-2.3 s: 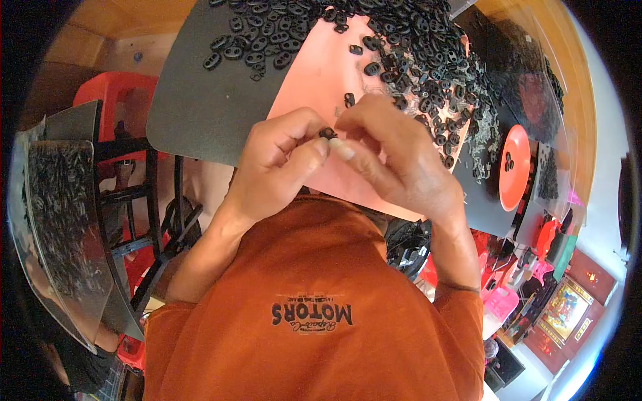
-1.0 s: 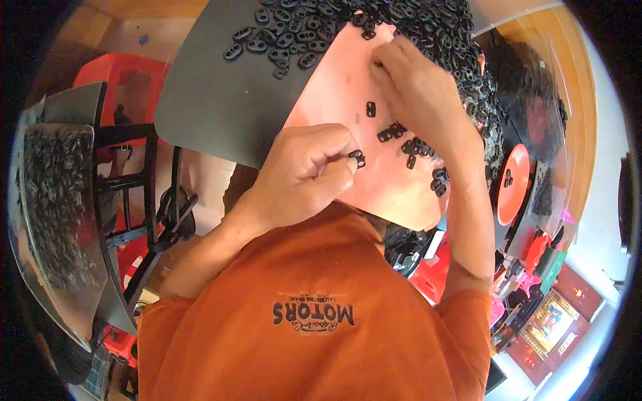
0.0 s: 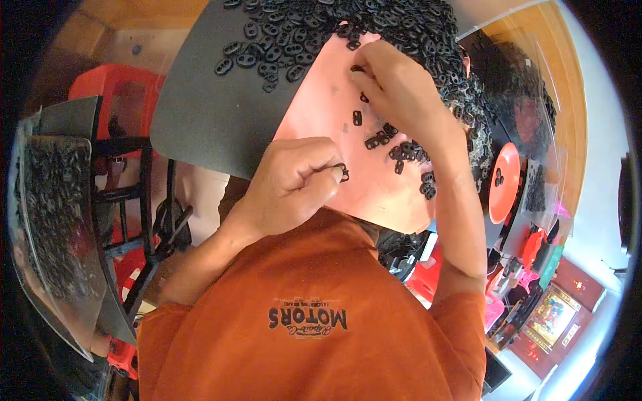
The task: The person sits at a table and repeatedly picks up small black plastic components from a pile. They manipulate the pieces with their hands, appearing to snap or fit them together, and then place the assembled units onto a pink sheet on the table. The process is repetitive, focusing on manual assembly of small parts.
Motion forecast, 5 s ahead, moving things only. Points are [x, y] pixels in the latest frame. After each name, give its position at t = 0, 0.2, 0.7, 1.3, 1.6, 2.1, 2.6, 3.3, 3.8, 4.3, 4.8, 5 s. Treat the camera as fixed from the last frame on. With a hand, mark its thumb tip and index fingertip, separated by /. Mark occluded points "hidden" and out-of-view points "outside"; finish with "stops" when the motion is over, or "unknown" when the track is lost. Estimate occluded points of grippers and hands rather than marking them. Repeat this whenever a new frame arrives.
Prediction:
black two-hole cord lock insert: [342, 172] [342, 168] [334, 158] [342, 150] [342, 151] [342, 146] [344, 155] [346, 165] [344, 166] [324, 160] stops
black oval cord lock housing: [358, 69] [356, 72] [378, 107] [375, 132] [364, 93] [366, 79] stops
left hand: [335, 173]/[326, 180] [333, 169]/[326, 175] [323, 159]/[326, 171] [337, 149]/[337, 162] [336, 151]/[335, 164] [336, 152]/[332, 162] [338, 163]/[330, 168] [334, 166]/[328, 175] [336, 167]/[326, 174] [308, 163]/[312, 173] [308, 163]/[314, 172] [313, 156]/[316, 172]
right hand: [362, 72]/[369, 66] [355, 73]/[365, 71] [382, 94]/[374, 108] [384, 115]/[374, 137] [376, 91]/[374, 95] [353, 160]/[367, 151] [355, 163]/[360, 159] [393, 95]/[392, 82] [383, 108]/[384, 99] [364, 129]/[359, 117] [397, 126]/[395, 112] [374, 112]/[372, 92]

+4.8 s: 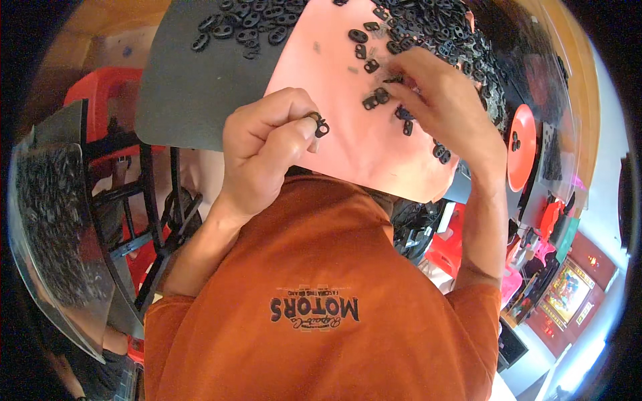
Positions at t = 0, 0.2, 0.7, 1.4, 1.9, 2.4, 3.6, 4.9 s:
black two-hole cord lock insert: [318, 124] [319, 123] [314, 125] [322, 122] [328, 116] [332, 109] [317, 113] [344, 130]
left hand: [299, 128]/[309, 139] [305, 121]/[310, 138] [302, 130]/[310, 136] [310, 125]/[317, 132] [316, 115]/[320, 132] [323, 107]/[347, 104] [300, 108]/[320, 113] [339, 134]/[339, 143]
right hand: [401, 84]/[397, 69] [374, 71]/[369, 50] [399, 101]/[396, 82] [394, 66]/[397, 59] [406, 66]/[413, 61] [366, 101]/[372, 96] [363, 123]/[358, 108] [354, 125]/[361, 128]

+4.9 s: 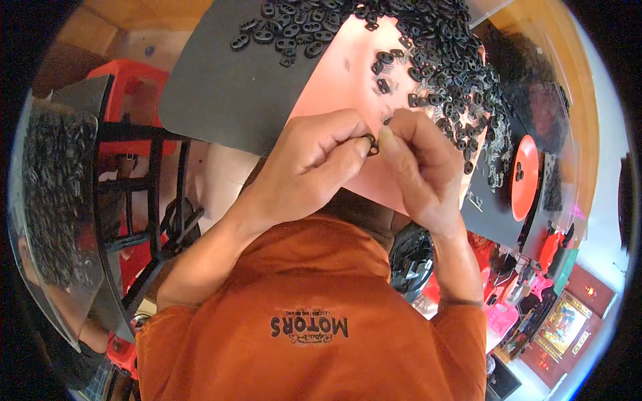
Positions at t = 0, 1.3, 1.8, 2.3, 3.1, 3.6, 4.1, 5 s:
black two-hole cord lock insert: [371, 144] [374, 157] [376, 157] [374, 150] [361, 145] [367, 149] stops
black oval cord lock housing: [385, 57] [380, 49] [380, 49] [378, 56] [363, 119] [361, 117] [372, 134] [388, 134]
small metal coil spring: hidden hidden hidden [384, 149] [371, 139] [378, 144] stops
left hand: [366, 147]/[364, 157] [366, 158]/[358, 165] [366, 157]/[359, 164] [366, 150]/[360, 164] [346, 139]/[356, 154] [354, 146]/[364, 159] [358, 145]/[364, 164] [361, 145]/[359, 162]
right hand: [380, 141]/[386, 145] [390, 49]/[387, 40] [385, 52]/[396, 47] [381, 50]/[391, 61] [367, 127]/[357, 127] [364, 117]/[357, 113] [377, 140]/[372, 147] [395, 127]/[383, 136]

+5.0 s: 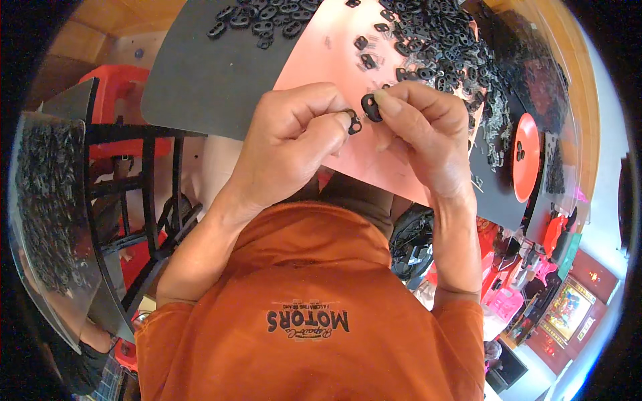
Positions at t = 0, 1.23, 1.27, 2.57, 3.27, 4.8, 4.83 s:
black two-hole cord lock insert: [352, 121] [340, 116] [340, 115] [348, 123] [361, 126] [361, 116] [360, 116]
black oval cord lock housing: [371, 107] [346, 117] [345, 117] [378, 113] [377, 118] [369, 107] [368, 107]
small metal coil spring: [362, 117] [353, 108] [353, 106] [362, 119] [369, 121] hidden hidden
left hand: [342, 120]/[342, 139] [323, 109]/[336, 127] [324, 110]/[336, 128] [337, 116]/[338, 136] [353, 129]/[344, 148] [347, 109]/[354, 132] [347, 110]/[354, 134]
right hand: [379, 99]/[368, 111] [353, 111]/[346, 115] [352, 109]/[345, 113] [384, 96]/[375, 123] [381, 105]/[379, 128] [345, 137]/[367, 101] [344, 138]/[366, 101]

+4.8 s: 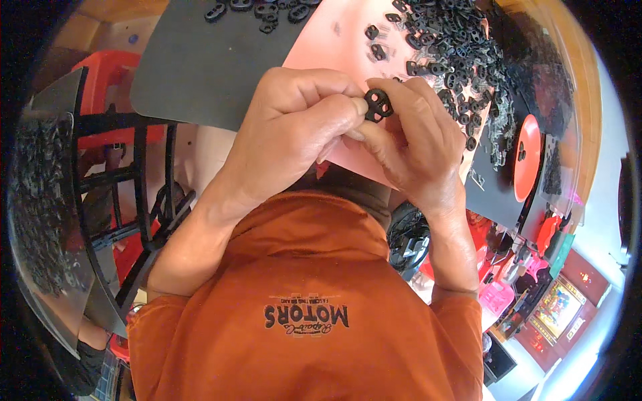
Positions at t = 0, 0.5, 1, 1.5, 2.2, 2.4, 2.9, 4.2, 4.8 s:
black two-hole cord lock insert: [370, 110] [367, 133] [362, 141] [362, 140] [361, 140] hidden hidden hidden hidden
black oval cord lock housing: [379, 101] [371, 132] [366, 140] [365, 140] [364, 141] hidden hidden hidden hidden
left hand: [358, 104]/[362, 130] [356, 117]/[334, 151] [352, 122]/[326, 154] [350, 124]/[317, 144] [356, 121]/[332, 150] [350, 119]/[326, 148] [352, 131]/[327, 151] [369, 100]/[353, 131] [376, 95]/[361, 123]
right hand: [350, 132]/[377, 95] [350, 153]/[379, 124] [338, 165]/[381, 137] [335, 158]/[373, 136] [379, 134]/[381, 137] [459, 131]/[448, 131] [537, 147]/[530, 148] [380, 33]/[391, 32] [386, 34]/[392, 32]

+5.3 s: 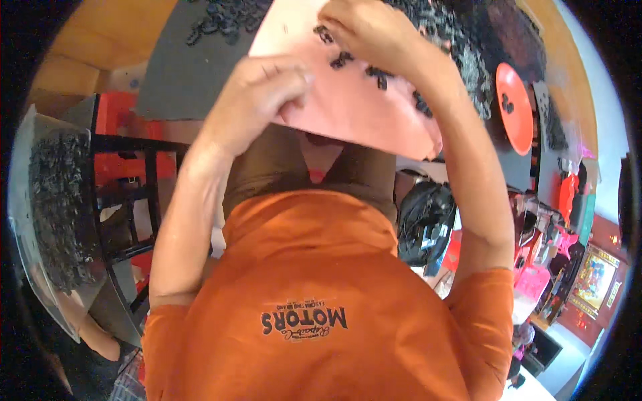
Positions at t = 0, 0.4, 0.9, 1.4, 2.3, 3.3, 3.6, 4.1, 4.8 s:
black oval cord lock housing: hidden hidden hidden [242, 36] [317, 68] [315, 68] [297, 46] [278, 46] [278, 46]
black two-hole cord lock insert: [320, 30] [320, 30] [320, 30] [320, 30] [320, 30] [320, 30] [320, 30] [308, 23] [341, 28]
left hand: [307, 75]/[298, 100] [317, 92]/[300, 116] [320, 99]/[300, 121] [320, 103]/[300, 121] [314, 85]/[307, 101] [310, 74]/[299, 99] [300, 57]/[278, 73] [305, 72]/[290, 85] [325, 60]/[322, 71]
right hand: [340, 27]/[341, 23] [360, 42]/[350, 28] [293, 18]/[277, 10] [263, 34]/[262, 29] [323, 70]/[327, 77] [334, 80]/[334, 71] [344, 35]/[339, 26] [332, 35]/[325, 25] [353, 41]/[357, 44]

